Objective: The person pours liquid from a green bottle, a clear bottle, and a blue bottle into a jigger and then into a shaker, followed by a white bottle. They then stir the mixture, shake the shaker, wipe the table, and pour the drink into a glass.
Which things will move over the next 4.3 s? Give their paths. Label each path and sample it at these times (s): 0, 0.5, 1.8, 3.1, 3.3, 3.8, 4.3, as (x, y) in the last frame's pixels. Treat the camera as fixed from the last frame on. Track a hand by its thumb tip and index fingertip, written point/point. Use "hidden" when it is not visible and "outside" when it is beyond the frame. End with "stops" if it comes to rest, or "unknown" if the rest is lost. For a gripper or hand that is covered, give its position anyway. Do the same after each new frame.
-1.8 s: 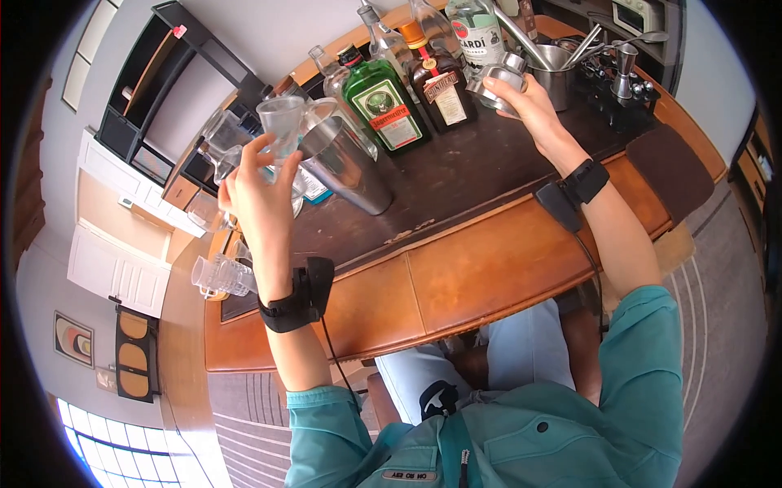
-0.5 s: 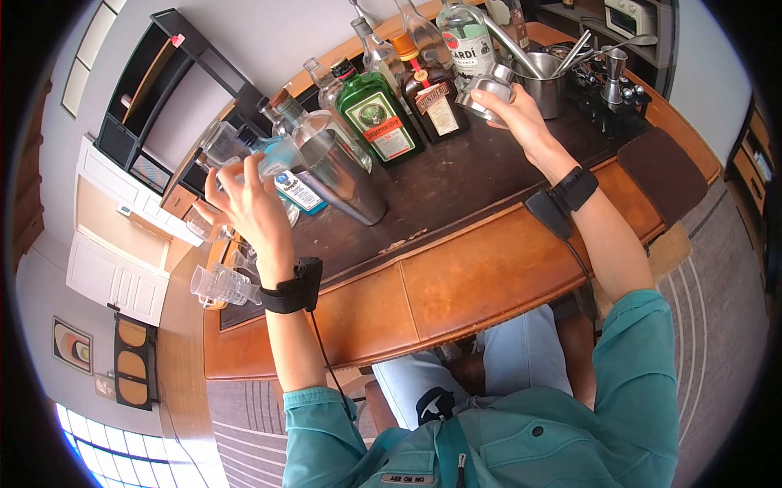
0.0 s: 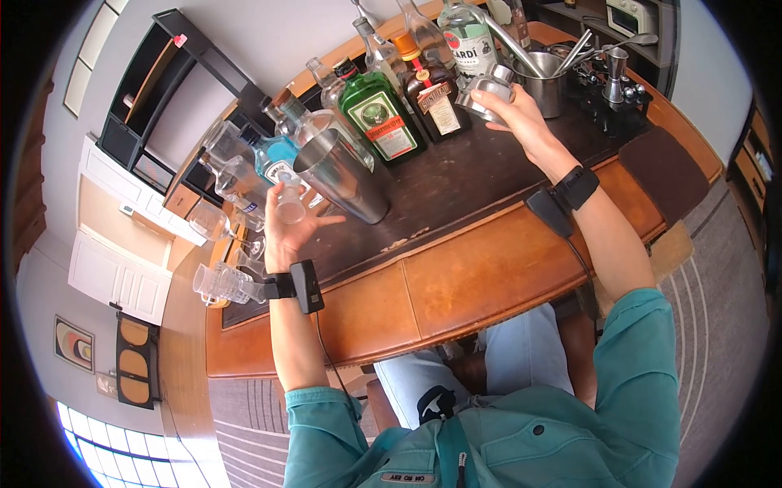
clear plastic jigger: (288, 195) (326, 191) (418, 137) (393, 181) (402, 179) stops
steel shaker tin: (342, 177) (365, 166) (475, 105) stops
steel shaker lid: (489, 93) (491, 90) (541, 68) (594, 146) stops
left hand: (280, 183)/(307, 181) (321, 174)/(353, 173) (412, 127)/(435, 133) (405, 187)/(392, 176) (410, 190)/(403, 176) (289, 175)/(256, 185) (299, 158)/(249, 166)
right hand: (475, 93)/(483, 91) (477, 91)/(485, 87) (520, 69)/(532, 63) (603, 137)/(612, 91) (561, 65)/(561, 32) (401, 135)/(425, 145) (418, 139)/(439, 142)

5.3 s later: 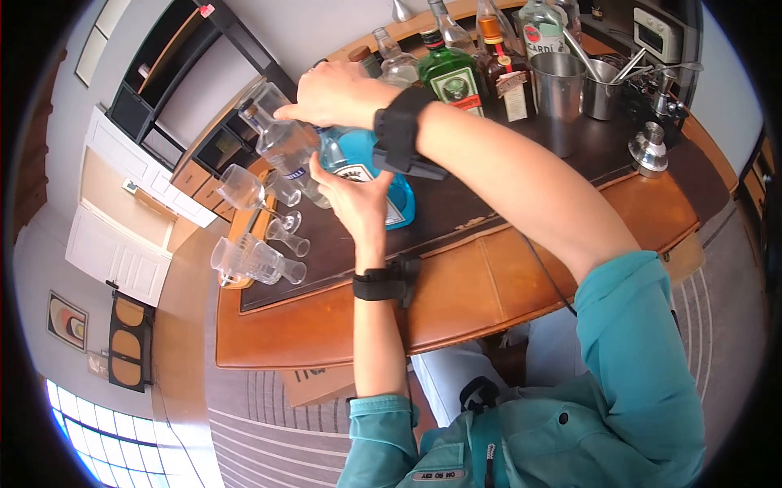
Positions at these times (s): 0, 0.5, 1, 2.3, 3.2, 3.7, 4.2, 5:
clear plastic jigger: (484, 155) (484, 155) hidden (484, 152) (481, 174) (482, 178) (483, 174) (492, 161)
blue Bombay Sapphire bottle: (369, 174) (367, 173) (365, 173) (355, 159) (362, 159) (355, 159) (364, 157) (383, 169)
dark blue screw cap: (312, 103) (315, 111) (315, 108) hidden (504, 160) (502, 165) (505, 161) (529, 142)
left hand: (388, 166)/(312, 153) (387, 173)/(315, 155) (387, 172)/(315, 155) (372, 187)/(329, 144) (391, 181)/(374, 135) (372, 184)/(382, 138) (385, 182)/(379, 135) (408, 186)/(341, 152)
right hand: (284, 124)/(318, 109) (302, 136)/(306, 112) (297, 120)/(299, 101) (477, 156)/(483, 148) (477, 182)/(487, 171) (475, 187)/(479, 174) (477, 182)/(485, 176) (503, 159)/(518, 143)

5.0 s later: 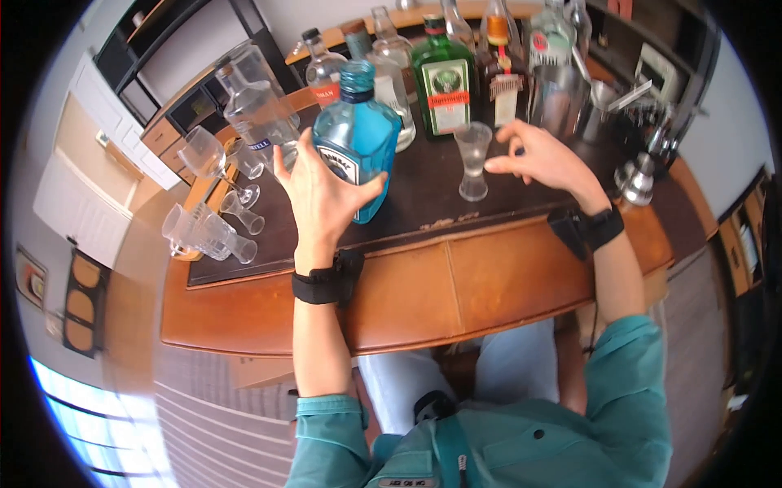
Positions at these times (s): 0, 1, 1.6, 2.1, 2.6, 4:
blue Bombay Sapphire bottle: (354, 152) (337, 149) (362, 148) (358, 149) (355, 148) (346, 148)
dark blue screw cap: (518, 150) (334, 72) (383, 81) (388, 92) (374, 92) (347, 89)
left hand: (379, 175)/(312, 127) (366, 178)/(295, 138) (377, 188)/(322, 129) (377, 187)/(323, 127) (372, 186)/(313, 128) (367, 183)/(310, 128)
right hand: (487, 163)/(505, 149) (330, 67)/(304, 64) (380, 99)/(364, 74) (357, 91)/(398, 70) (349, 94)/(401, 99) (340, 97)/(333, 72)

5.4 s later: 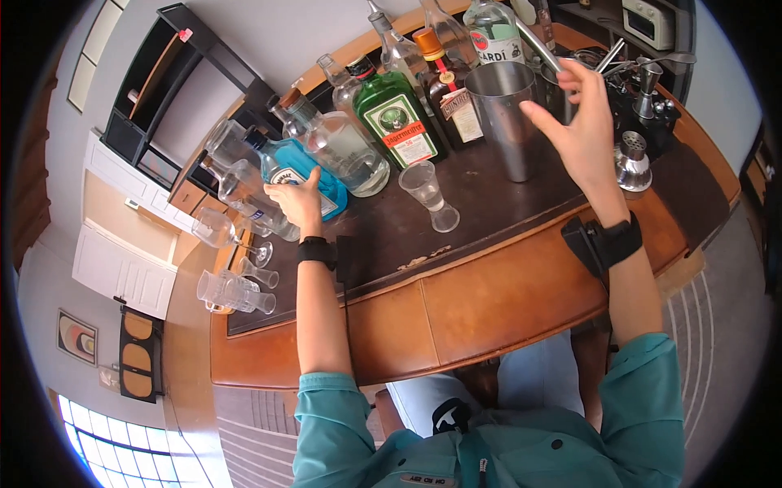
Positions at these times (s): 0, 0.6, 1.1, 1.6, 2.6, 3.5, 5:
clear plastic jigger: (429, 196) (429, 196) (415, 193) (328, 164) (340, 156) (397, 201) (395, 203)
steel shaker tin: (506, 120) (507, 121) (501, 121) (423, 185) (413, 202) (495, 130) (507, 125)
blue Bombay Sapphire bottle: (299, 177) (288, 193) stops
clear Martell bottle: (254, 198) (254, 198) (254, 198) (254, 198) (254, 198) (254, 198) (260, 235)
cork bottle stopper: (205, 161) (205, 161) (205, 161) (205, 161) (205, 161) (205, 161) (197, 188)
left hand: (319, 170)/(265, 187) (399, 203)/(367, 171) (426, 190)/(414, 171) (338, 183)/(315, 151) (341, 166)/(342, 131) (401, 208)/(384, 176) (257, 221)/(225, 215)
right hand: (531, 102)/(562, 61) (497, 138)/(531, 90) (492, 143)/(522, 96) (437, 218)/(433, 157) (428, 243)/(421, 180) (485, 145)/(522, 104) (529, 112)/(546, 91)

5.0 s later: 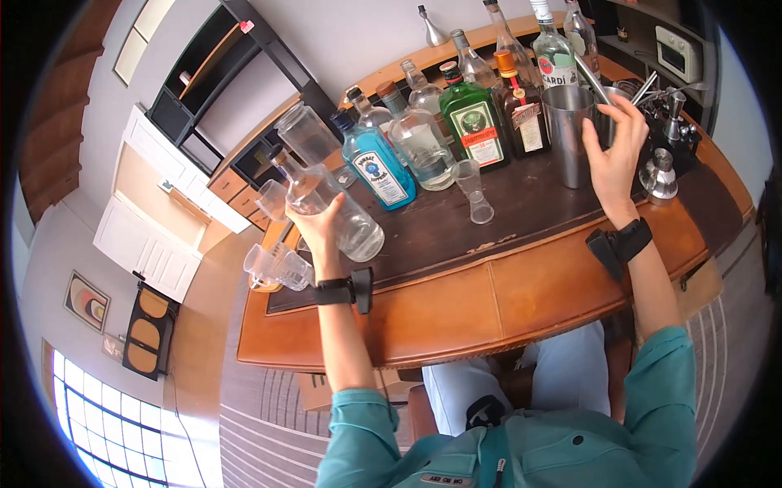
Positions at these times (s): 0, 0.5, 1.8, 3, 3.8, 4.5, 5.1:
clear Martell bottle: (332, 210) (326, 217) (327, 222) (334, 215) (389, 185) (417, 190) (397, 194)
cork bottle stopper: (276, 155) (275, 145) (296, 144) (302, 136) (523, 169) (535, 199) hidden
left hand: (335, 195)/(302, 185) (350, 204)/(298, 199) (352, 243)/(332, 187) (361, 250)/(349, 183) (405, 220)/(355, 160) (402, 223)/(383, 166) (389, 215)/(382, 166)
right hand: (591, 121)/(604, 105) (270, 168)/(301, 143) (277, 160)/(303, 137) (302, 147)/(305, 136) (520, 180)/(521, 164) (511, 198)/(514, 174) (465, 201)/(464, 181)

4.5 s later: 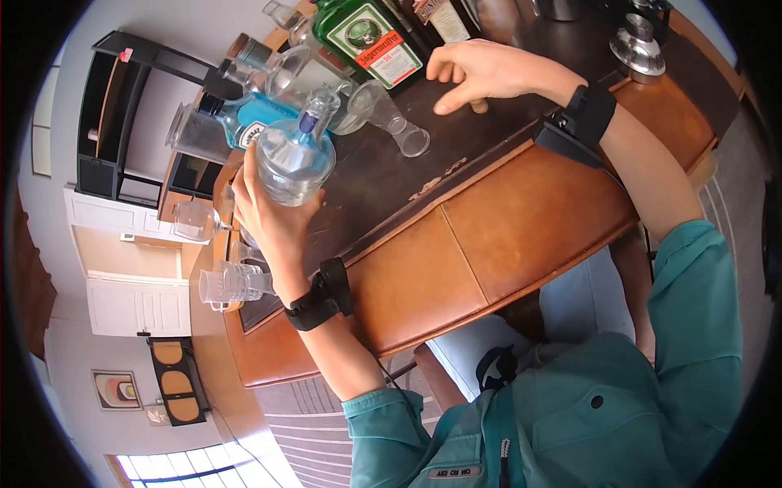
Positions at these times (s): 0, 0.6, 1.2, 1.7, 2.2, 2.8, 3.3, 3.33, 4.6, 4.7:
clear plastic jigger: (390, 118) (389, 132) (400, 142) (398, 142) (390, 142) (381, 127) (329, 169) stops
clear Martell bottle: (293, 161) (271, 176) (267, 176) (267, 172) (276, 169) (256, 185) (254, 188) stops
cork bottle stopper: (479, 105) hidden hidden hidden hidden hidden (473, 104) (474, 105) (144, 162) (148, 162)
left hand: (314, 196)/(253, 142) (294, 194)/(249, 145) (297, 187)/(253, 144) (298, 185)/(250, 144) (298, 189)/(248, 144) (289, 186)/(213, 172) (273, 184)/(216, 178) stops
right hand: (443, 114)/(439, 80) (376, 142)/(370, 113) (382, 148)/(377, 117) (380, 149)/(377, 121) (373, 147)/(372, 114) (417, 124)/(402, 83) (496, 121)/(483, 100) (497, 120)/(483, 99) (153, 156)/(143, 159) (156, 152)/(141, 158)

